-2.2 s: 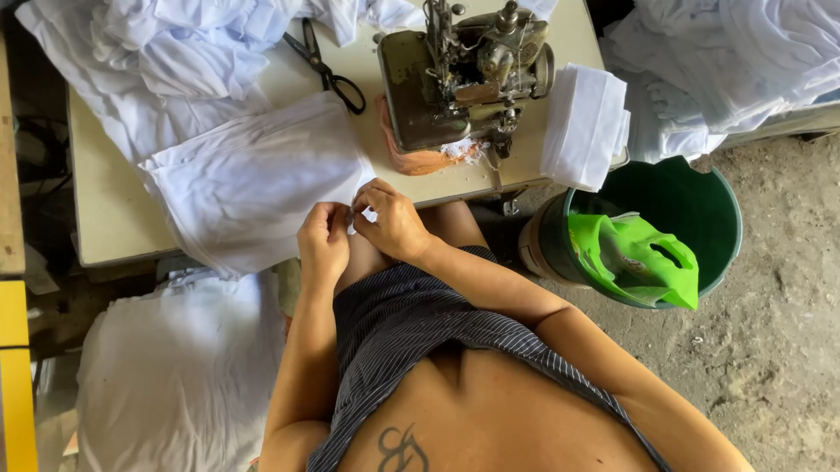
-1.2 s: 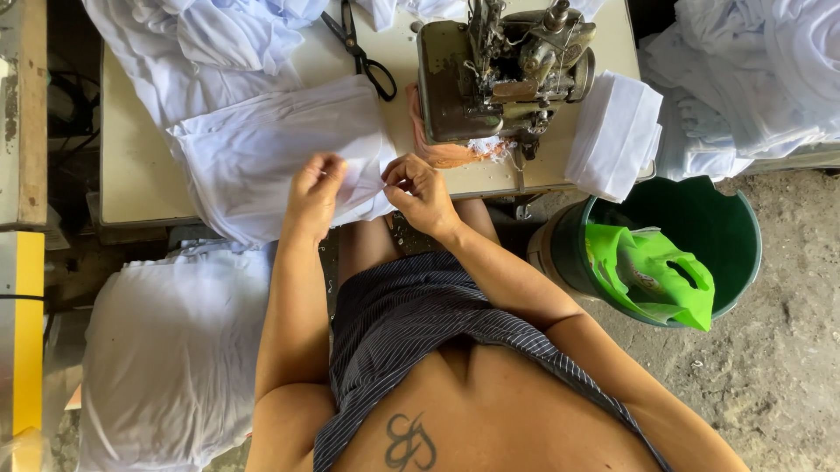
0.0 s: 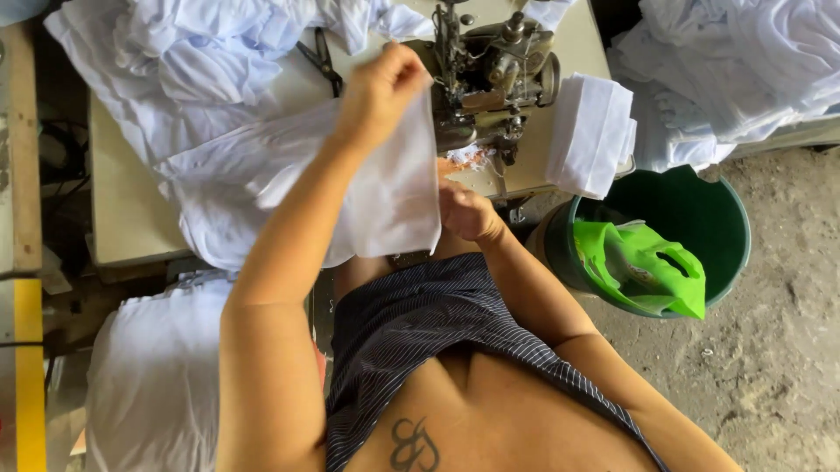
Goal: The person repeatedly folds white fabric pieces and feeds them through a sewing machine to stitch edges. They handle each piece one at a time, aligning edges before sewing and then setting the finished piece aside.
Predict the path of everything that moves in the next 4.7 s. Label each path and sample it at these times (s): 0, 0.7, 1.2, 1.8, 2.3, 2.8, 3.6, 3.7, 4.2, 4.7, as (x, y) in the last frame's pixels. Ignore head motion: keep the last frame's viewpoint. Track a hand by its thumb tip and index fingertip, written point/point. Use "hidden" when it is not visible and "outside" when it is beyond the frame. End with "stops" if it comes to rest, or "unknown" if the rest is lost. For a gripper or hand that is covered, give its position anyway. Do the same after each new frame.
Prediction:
white fabric panel: (374, 184) (355, 200) (358, 190) stops
white fabric strip: (588, 134) (588, 134) (588, 134) (592, 124) (600, 120) (708, 129) (482, 220) (477, 211) (414, 186) (424, 187)
left hand: (426, 75)/(419, 79) (473, 166)/(456, 133) (480, 159)/(457, 123) (546, 178)/(547, 168) (589, 162)/(573, 158) (566, 170)/(573, 164) (473, 235)/(476, 225) (457, 241)/(456, 234) (432, 169)/(421, 165) (401, 138)/(401, 141)
right hand: (454, 197)/(412, 185) (451, 209)/(449, 213) (518, 184)/(518, 178) (567, 180)/(571, 177) (592, 173)/(590, 169) (749, 154)/(753, 152) (507, 166)/(508, 178) (517, 146)/(517, 164) (478, 201)/(492, 170) (447, 215)/(434, 208)

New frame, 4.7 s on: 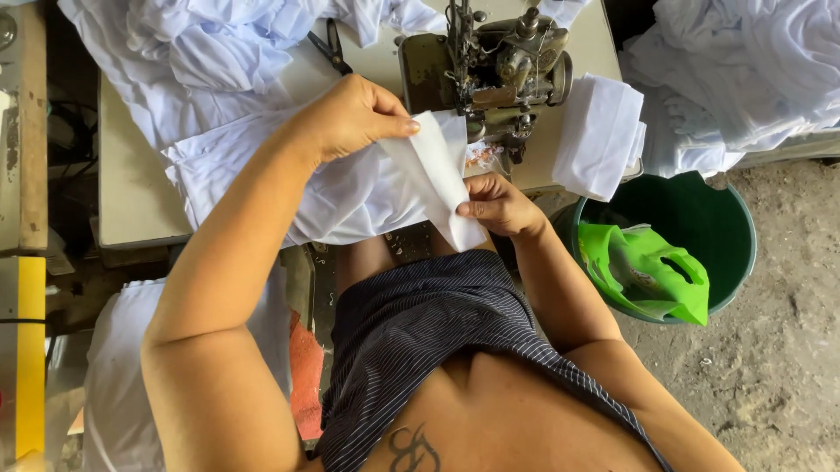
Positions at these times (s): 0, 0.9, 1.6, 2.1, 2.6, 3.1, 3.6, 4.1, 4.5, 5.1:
white fabric panel: (361, 194) (361, 194) (361, 194) (361, 194) (363, 173) (383, 177) (383, 175) (383, 171) (381, 162) (383, 150)
white fabric strip: (437, 181) (451, 155) (458, 153) (463, 172) (461, 179) (464, 201) (466, 181) (463, 170) (464, 158) (458, 123)
left hand: (416, 130)/(416, 132) (431, 102)/(432, 96) (432, 97)/(432, 92) (459, 108)/(450, 93) (447, 116)/(440, 103) (486, 160)/(470, 118) (459, 171)/(476, 150) (463, 165)/(473, 145) (463, 159)/(472, 142) (458, 157)/(472, 141)
right hand: (459, 210)/(445, 203) (469, 219)/(477, 225) (478, 215)/(476, 213) (471, 229)/(476, 241) (469, 235)/(486, 246) (459, 234)/(465, 216) (468, 232)/(475, 211) (482, 152)/(468, 140) (481, 149)/(468, 139) (489, 144)/(473, 137)

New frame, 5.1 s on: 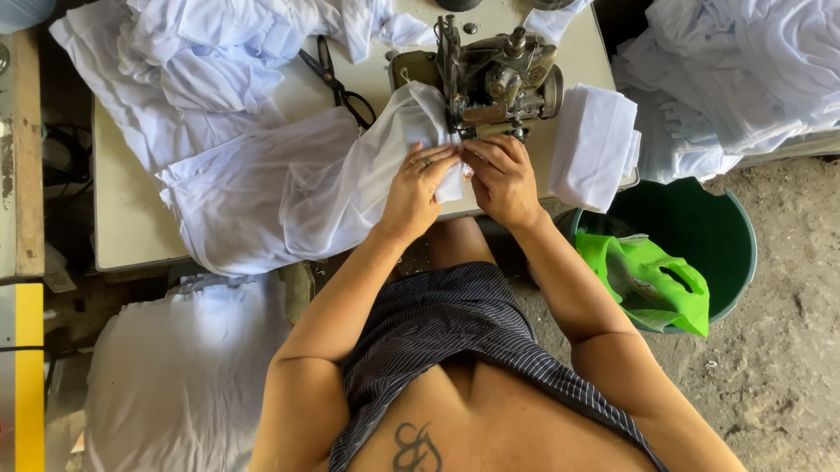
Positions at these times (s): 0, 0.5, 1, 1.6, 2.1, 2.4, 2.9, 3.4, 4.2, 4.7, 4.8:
white fabric panel: (365, 177) (366, 168) (367, 163) (361, 167) (348, 191) (360, 200) (359, 199) (353, 202) (385, 269) (337, 246) (312, 203)
white fabric strip: (444, 142) (438, 118) (428, 97) (413, 89) (418, 141) (409, 162) (396, 194) (395, 196) hidden hidden hidden
left hand: (447, 173)/(459, 157) (444, 161)/(456, 151) (455, 154)/(454, 153) (445, 144)/(449, 128) (423, 154)/(423, 151) (468, 159)/(467, 150) (326, 193)/(313, 184) (324, 203)/(314, 205) (424, 257)/(405, 240) (222, 192)/(221, 186) (225, 131)/(232, 113)
right hand: (476, 161)/(460, 154) (473, 163)/(459, 162) (469, 158)/(458, 155) (470, 189)/(472, 174) (453, 207)/(453, 197) (447, 195)/(448, 184) (406, 237)/(407, 234) (414, 253)/(401, 247) (402, 255)/(397, 239) (440, 228)/(438, 224) (454, 247)/(447, 234)

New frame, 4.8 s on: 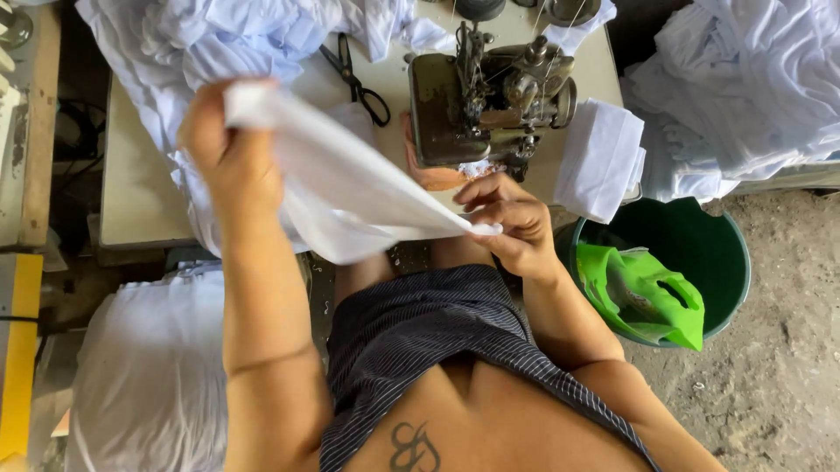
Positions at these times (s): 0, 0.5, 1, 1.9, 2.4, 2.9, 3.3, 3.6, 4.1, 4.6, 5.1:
white fabric panel: (341, 177) (362, 179) (365, 183) (372, 180) stops
white fabric strip: (600, 160) (600, 160) (600, 160) (610, 146) (653, 157) (569, 205) (467, 179) (451, 192) (454, 188) (454, 189) (459, 181)
left hand: (257, 104)/(266, 86) (451, 141)/(451, 137) (490, 168)/(477, 131) (584, 183)/(580, 178) (571, 183)/(583, 182) (566, 232)/(575, 209) (463, 147)/(457, 150) (413, 135)/(413, 137) (442, 139)/(429, 127) (447, 124)/(448, 117) (450, 111)/(445, 104)
right hand: (472, 234)/(465, 222) (436, 205)/(437, 213) (452, 208)/(452, 212) (593, 192)/(592, 185) (682, 168)/(692, 165) (560, 190)/(561, 173) (470, 215)/(475, 204) (479, 225)/(476, 216) (469, 249)/(473, 250) (462, 261)/(476, 261) (474, 250)/(486, 261)

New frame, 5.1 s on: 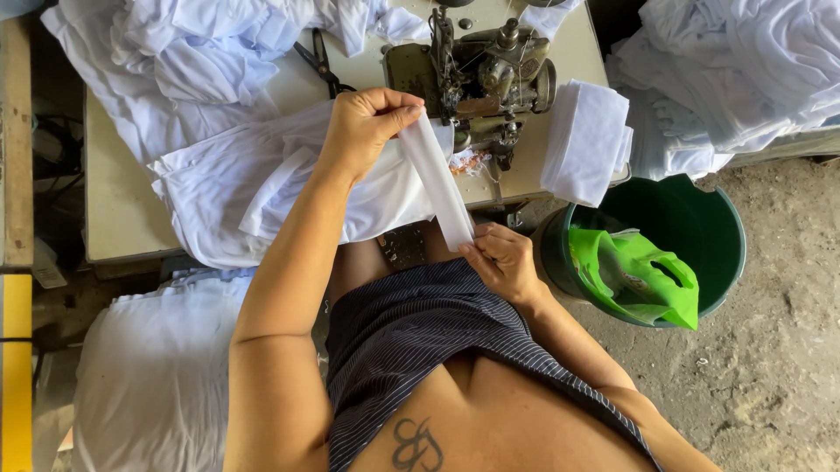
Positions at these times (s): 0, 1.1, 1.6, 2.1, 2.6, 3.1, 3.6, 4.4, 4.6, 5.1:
white fabric panel: (361, 197) (335, 186) (343, 186) (345, 186) (345, 186) (345, 185) (346, 186) (340, 184) (345, 182) (350, 171)
white fabric strip: (437, 180) (438, 193) (444, 218) (443, 174) (441, 170) (440, 171) (443, 166) (442, 167) (440, 159) (438, 131)
left hand: (423, 107)/(419, 100) (440, 130)/(435, 130) (473, 162)/(456, 125) (437, 196)/(436, 204) (433, 198)/(432, 215) (442, 190)/(426, 219) (450, 231)/(431, 247) (442, 161)/(453, 147) stops
right hand: (459, 247)/(472, 258) (432, 256)/(436, 253) (442, 246)/(448, 230) (441, 241)/(451, 230) (453, 214)/(459, 202) (437, 220)/(447, 232) (441, 193)/(445, 194) (458, 158)/(446, 144) (460, 171)/(448, 157) (465, 162)/(450, 150)

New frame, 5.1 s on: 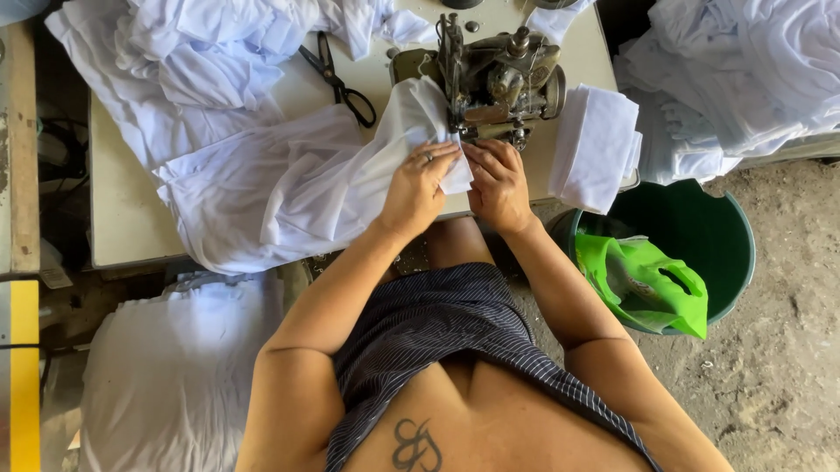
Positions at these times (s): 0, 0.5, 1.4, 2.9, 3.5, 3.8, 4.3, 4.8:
white fabric panel: (357, 177) (361, 171) (357, 166) (409, 218) hidden hidden hidden hidden
white fabric strip: (446, 138) (441, 114) (425, 91) (425, 206) hidden hidden hidden hidden
left hand: (448, 169)/(462, 153) (458, 171)/(463, 157) (457, 145)/(458, 147) (406, 230)/(407, 216) (388, 231)/(372, 219) (386, 244)/(373, 229) (378, 240)/(372, 230) (358, 217)/(361, 223)
right hand: (473, 169)/(458, 157) (474, 160)/(461, 155) (490, 168)/(468, 161) (405, 231)/(401, 213) (411, 245)/(413, 234) (387, 238)/(389, 238) (391, 234)/(396, 239) (386, 220)/(383, 220)

